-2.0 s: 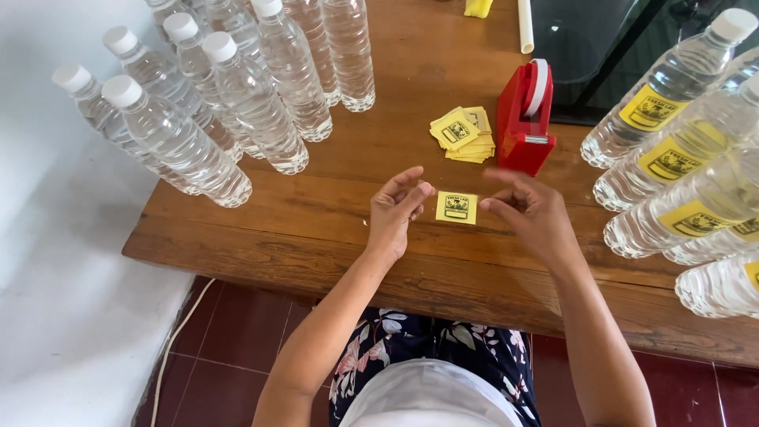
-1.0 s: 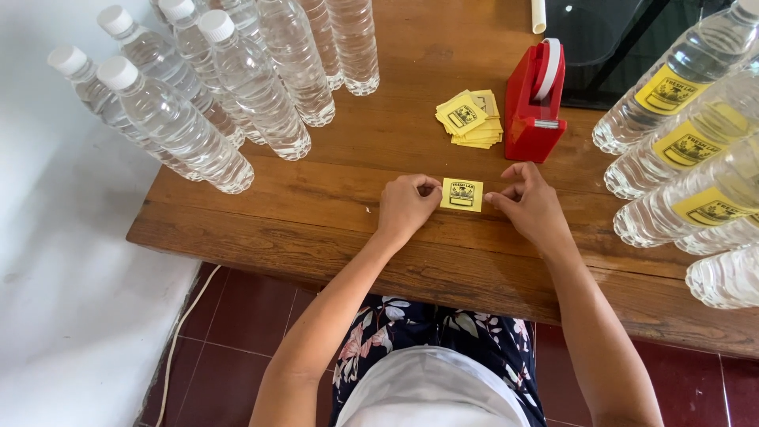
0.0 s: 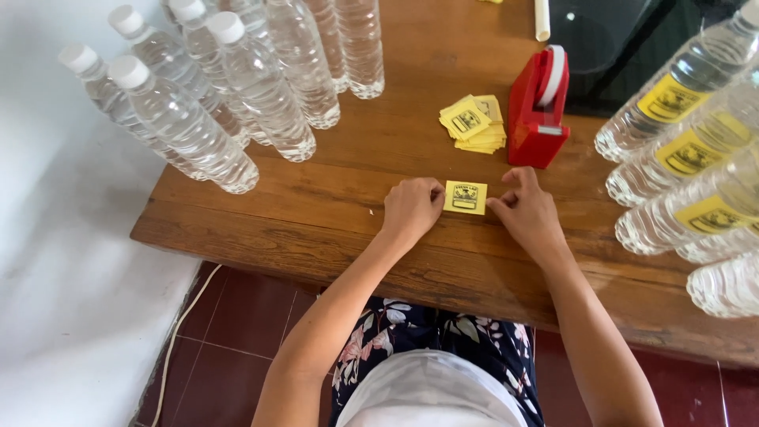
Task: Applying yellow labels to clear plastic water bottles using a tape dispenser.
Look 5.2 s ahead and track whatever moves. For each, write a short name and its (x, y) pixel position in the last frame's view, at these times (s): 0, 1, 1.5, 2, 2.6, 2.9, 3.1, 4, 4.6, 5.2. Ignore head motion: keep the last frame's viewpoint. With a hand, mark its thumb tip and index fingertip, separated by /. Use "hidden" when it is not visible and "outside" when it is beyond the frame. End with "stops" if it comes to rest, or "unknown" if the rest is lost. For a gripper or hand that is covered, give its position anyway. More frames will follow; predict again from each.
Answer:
yellow printed label: (465, 198) (122, 94) (87, 84) (252, 75) (501, 73) (511, 80) (514, 75) (493, 208) (497, 192) (498, 192)
clear water bottle with white cap: (190, 130) (190, 130) (187, 135) (330, 156) (505, 161) stops
left hand: (439, 197)/(444, 198) (145, 152)/(68, 121) (182, 153)/(85, 127) (331, 183)/(237, 116) (511, 185)/(460, 93) (515, 193)/(466, 99) (512, 199)/(465, 100) (462, 202)/(462, 193) (469, 181)/(468, 176) (474, 179)/(472, 174)
right hand: (491, 202)/(507, 181) (182, 93)/(154, 50) (133, 107)/outside (296, 119)/outside (519, 125)/(597, 4) (519, 137)/(617, 9) (517, 148)/(608, 5) (522, 223)/(562, 170) (510, 195)/(533, 168) (513, 195)/(532, 170)

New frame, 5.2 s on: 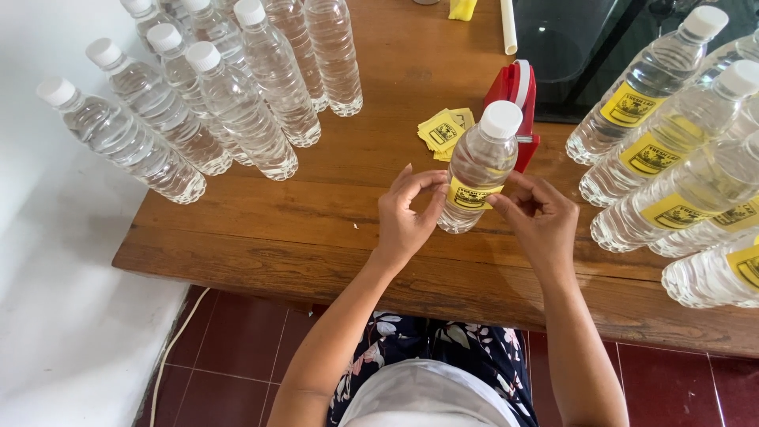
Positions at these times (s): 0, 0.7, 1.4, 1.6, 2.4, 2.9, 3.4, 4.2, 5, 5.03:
left hand: (448, 185)/(446, 180) (442, 171)/(444, 161) (490, 212)/(511, 204) (499, 213)/(500, 216) (496, 213)/(495, 219) (494, 212)/(495, 217) (494, 217)/(512, 200) (479, 226)/(451, 158) (465, 178)/(468, 130) (467, 174)/(469, 127)
right hand: (487, 198)/(503, 174) (484, 197)/(502, 172) (517, 216)/(533, 178) (522, 219)/(537, 181) (515, 220)/(522, 209) (512, 218)/(516, 209) (513, 211)/(511, 211) (502, 195)/(502, 193) (473, 185)/(478, 143) (472, 181)/(477, 140)

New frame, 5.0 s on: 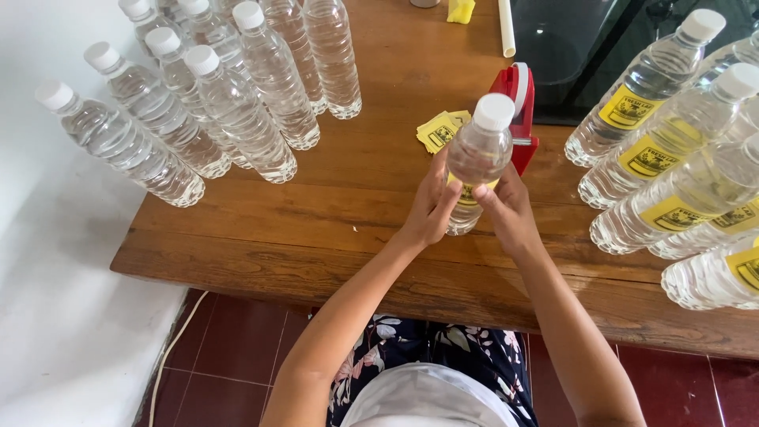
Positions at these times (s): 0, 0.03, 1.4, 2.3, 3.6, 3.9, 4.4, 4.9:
yellow printed label: (471, 191) (471, 187) (471, 163) (472, 157) (475, 150) (475, 153) (475, 165) (472, 173)
clear water bottle with white cap: (477, 166) (477, 161) (472, 154) (472, 151) (474, 149) (474, 150) (477, 155) (472, 159)
left hand: (465, 179)/(468, 131) (467, 175)/(469, 128) (449, 147)/(462, 139) (441, 144)/(470, 127) (473, 160)/(455, 117) (449, 154)/(457, 117) (465, 160)/(472, 134) (459, 159)/(471, 138)
right hand: (473, 186)/(478, 144) (473, 182)/(477, 141) (505, 143)/(461, 135) (506, 133)/(469, 122) (474, 154)/(476, 128) (490, 148)/(482, 117) (500, 149)/(482, 119) (491, 158)/(483, 118)

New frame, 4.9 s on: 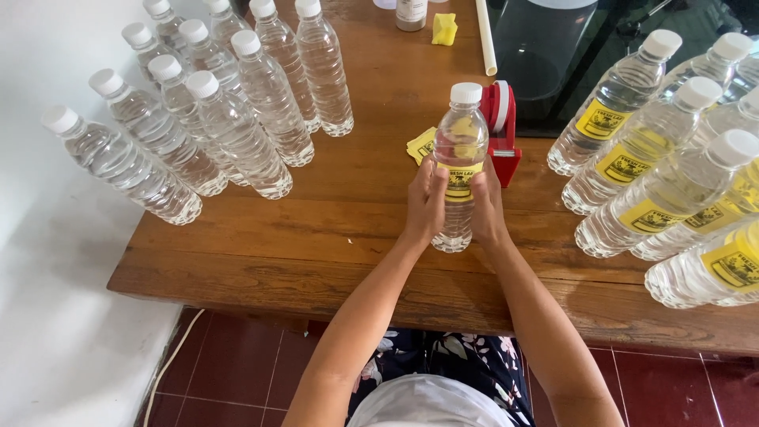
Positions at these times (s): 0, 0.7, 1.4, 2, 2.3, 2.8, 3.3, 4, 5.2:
yellow printed label: (459, 181) (459, 185) (459, 185) (461, 179) (462, 179) (462, 172) (457, 164) (459, 176) (462, 202)
left hand: (446, 168)/(457, 150) (435, 164)/(462, 143) (432, 167)/(459, 171) (443, 172)/(449, 150) (438, 164)/(459, 144) (451, 169)/(446, 137) (454, 167)/(441, 135) (445, 167)/(452, 146) (435, 173)/(464, 159)
right hand: (475, 166)/(467, 130) (482, 161)/(466, 135) (487, 164)/(449, 157) (485, 160)/(452, 138) (484, 159)/(456, 137) (482, 163)/(462, 140) (463, 166)/(464, 134) (475, 168)/(463, 135) (499, 169)/(459, 150)

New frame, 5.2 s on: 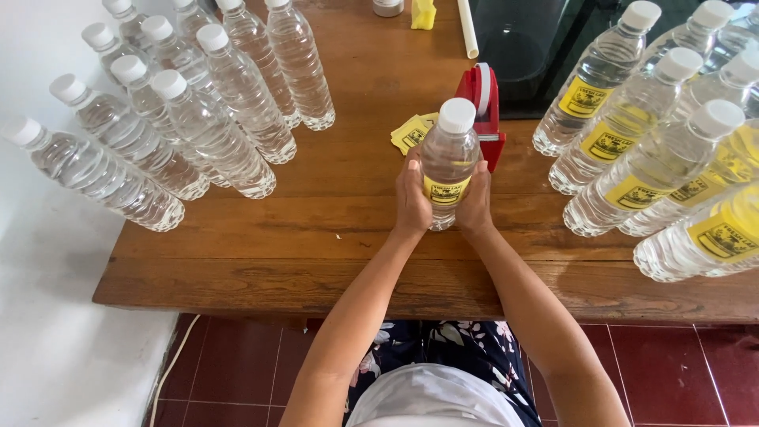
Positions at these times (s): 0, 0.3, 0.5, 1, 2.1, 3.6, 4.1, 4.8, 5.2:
yellow printed label: (446, 191) (446, 192) (450, 191) (490, 201) (727, 248) (653, 242) stops
clear water bottle with white cap: (448, 167) (450, 169) (452, 167) (482, 175) (719, 224) (662, 226) stops
yellow printed label: (412, 135) (412, 135) (412, 135) (412, 135) (412, 135) (417, 131) (415, 129) (426, 209) (418, 205)
left hand: (417, 163)/(446, 147) (411, 161)/(428, 132) (431, 154)/(424, 112) (509, 178)/(491, 122) (723, 238)/(728, 163) (405, 133)/(400, 131) (406, 131)/(404, 129) (426, 234)/(424, 223) (422, 232)/(419, 217)
right hand: (481, 155)/(440, 138) (498, 157)/(460, 141) (480, 133)/(481, 96) (479, 140)/(502, 93) (717, 184)/outside (438, 128)/(433, 123) (422, 124)/(420, 106) (423, 201)/(418, 184) (436, 214)/(428, 210)

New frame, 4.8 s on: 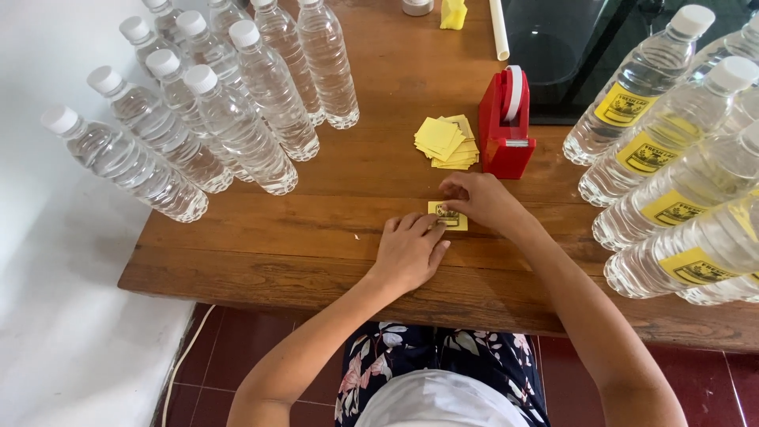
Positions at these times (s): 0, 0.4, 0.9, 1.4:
left hand: (446, 243)/(444, 231) (442, 240)/(439, 225) (450, 228)/(448, 209) (499, 158)/(499, 136)
right hand: (444, 208)/(440, 191) (457, 223)/(449, 217) (491, 175)/(493, 161) (518, 131)/(512, 131)

